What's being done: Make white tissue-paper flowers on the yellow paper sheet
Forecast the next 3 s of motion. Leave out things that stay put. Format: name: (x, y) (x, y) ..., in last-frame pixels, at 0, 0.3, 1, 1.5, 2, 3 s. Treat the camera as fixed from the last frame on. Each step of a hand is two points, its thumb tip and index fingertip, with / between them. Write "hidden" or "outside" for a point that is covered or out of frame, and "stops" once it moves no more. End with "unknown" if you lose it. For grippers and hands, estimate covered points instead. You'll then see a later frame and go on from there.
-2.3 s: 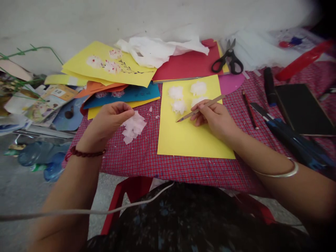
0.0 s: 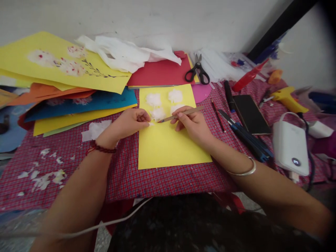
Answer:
thin wooden-handled brush: (180, 115) (179, 113) (182, 114) (169, 129) (177, 124) (179, 118)
small white tissue-paper piece: (151, 125) (149, 122) (156, 119) stops
left hand: (150, 125)/(150, 124) (148, 122)/(147, 123) (153, 119)/(152, 121) (149, 112)/(148, 117) (148, 113)/(148, 116) (107, 134)/(106, 136)
right hand: (175, 110)/(173, 114) (176, 109)/(173, 112) (179, 110)/(175, 114) (170, 130)/(161, 130) (173, 124)/(166, 125) (174, 113)/(172, 120)

